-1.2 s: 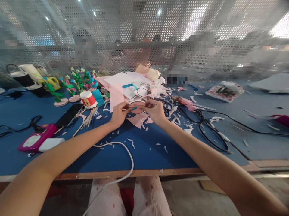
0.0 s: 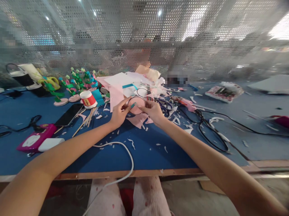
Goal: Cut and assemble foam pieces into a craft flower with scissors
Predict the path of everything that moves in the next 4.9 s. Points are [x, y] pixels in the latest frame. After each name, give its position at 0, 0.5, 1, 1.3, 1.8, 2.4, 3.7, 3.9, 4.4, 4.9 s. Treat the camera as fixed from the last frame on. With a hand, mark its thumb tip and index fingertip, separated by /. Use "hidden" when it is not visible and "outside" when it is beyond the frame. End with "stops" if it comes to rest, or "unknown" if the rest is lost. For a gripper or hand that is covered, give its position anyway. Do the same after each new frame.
left hand: [133, 106]/[131, 97] [133, 105]/[131, 99] [134, 106]/[131, 102] [135, 107]/[133, 103] [136, 109]/[134, 99] [134, 108]/[132, 97] [132, 104]/[133, 105] [133, 105]/[132, 106] stops

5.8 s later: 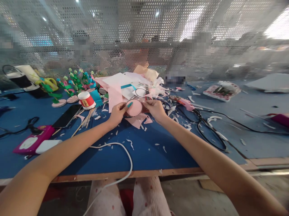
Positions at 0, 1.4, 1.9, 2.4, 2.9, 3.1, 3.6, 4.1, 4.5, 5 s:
pink foam disc with thin dark ring: [134, 108] [134, 107] [135, 111] [138, 107] [138, 107] [138, 107] [138, 108] [138, 108] [138, 108] [140, 104]
left hand: [131, 105]/[130, 107] [131, 104]/[130, 104] [132, 106]/[134, 103] [133, 108]/[132, 109] [133, 108]/[134, 107] [133, 108]/[133, 106] [135, 110]/[134, 106] [134, 109]/[133, 107] [134, 110]/[133, 105] [131, 107]/[131, 101]
right hand: [141, 102]/[140, 105] [151, 94]/[149, 90] [137, 107]/[142, 110] [141, 103]/[146, 108] [139, 104]/[146, 110] [140, 104]/[146, 110] [139, 104]/[147, 110] [140, 105]/[148, 110] [140, 105]/[148, 110] [142, 100]/[147, 107]

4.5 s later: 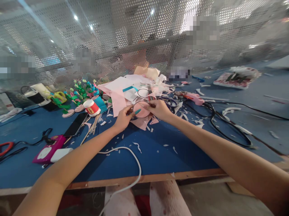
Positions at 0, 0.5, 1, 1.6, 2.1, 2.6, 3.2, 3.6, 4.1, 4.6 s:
right hand: [143, 106]/[152, 110] [144, 101]/[151, 108] [143, 103]/[147, 108] [141, 106]/[151, 112] [141, 107]/[154, 111] [142, 106]/[153, 112] [142, 104]/[150, 111] [142, 105]/[149, 110] [144, 102]/[150, 111] [148, 100]/[149, 109]

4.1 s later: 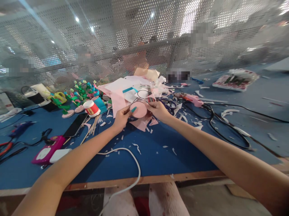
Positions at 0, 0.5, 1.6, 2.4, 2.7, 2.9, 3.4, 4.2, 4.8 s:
pink foam disc with thin dark ring: [139, 109] [138, 109] [140, 112] [139, 110] [139, 110] [139, 112] [139, 112] [136, 116] [137, 114]
left hand: [135, 110]/[136, 105] [135, 111]/[135, 107] [136, 111]/[136, 108] [138, 113]/[134, 110] [136, 111]/[135, 108] [137, 112]/[133, 106] [135, 110]/[135, 106] [131, 109]/[133, 107] [131, 108]/[133, 112]
right hand: [144, 103]/[149, 112] [148, 102]/[149, 110] [145, 103]/[153, 111] [143, 105]/[145, 111] [145, 102]/[151, 111] [144, 103]/[144, 106] [145, 103]/[147, 109] [138, 115]/[145, 114] [139, 110]/[145, 113]

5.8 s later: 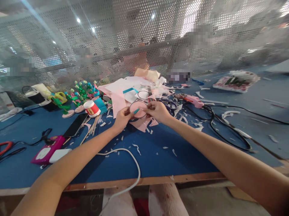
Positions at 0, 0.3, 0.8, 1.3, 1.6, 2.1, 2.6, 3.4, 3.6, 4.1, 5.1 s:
pink foam disc with thin dark ring: [139, 109] [137, 109] [137, 111] [138, 112] [137, 116] [137, 117] [137, 114] [137, 112] stops
left hand: [136, 111]/[135, 110] [135, 110]/[135, 108] [134, 110]/[133, 108] [135, 110]/[134, 111] [134, 110]/[134, 109] [134, 110]/[132, 110] [133, 110]/[132, 109] [133, 109]/[131, 110] [132, 109]/[130, 110] [133, 109]/[131, 104] [142, 119]/[138, 102]
right hand: [140, 110]/[147, 111] [141, 107]/[144, 107] [139, 112]/[145, 114] [142, 109]/[148, 113] [141, 111]/[147, 115] [141, 110]/[151, 116] [140, 109]/[152, 114] [138, 113]/[148, 118] [138, 112]/[146, 117] [137, 116]/[144, 120] [139, 110]/[147, 118]

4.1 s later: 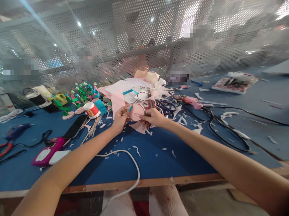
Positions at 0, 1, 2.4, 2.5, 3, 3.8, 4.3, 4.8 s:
pink foam disc with thin dark ring: [136, 112] [136, 113] [137, 112] [138, 112] [136, 107] [131, 108] stops
blue-handled scissors: [165, 107] [165, 107] [165, 107] [165, 107] [165, 107] [160, 108] [159, 97] [154, 89]
left hand: [132, 110]/[130, 106] [141, 121]/[137, 103] [135, 112]/[133, 104] [136, 112]/[133, 105] [133, 111]/[131, 111] [133, 110]/[129, 107] stops
right hand: [136, 118]/[143, 122] [138, 112]/[147, 119] [140, 110]/[146, 116] [140, 110]/[146, 116] [141, 109]/[145, 111] [162, 111]/[168, 99] [160, 96]/[162, 97] [156, 102]/[162, 94]

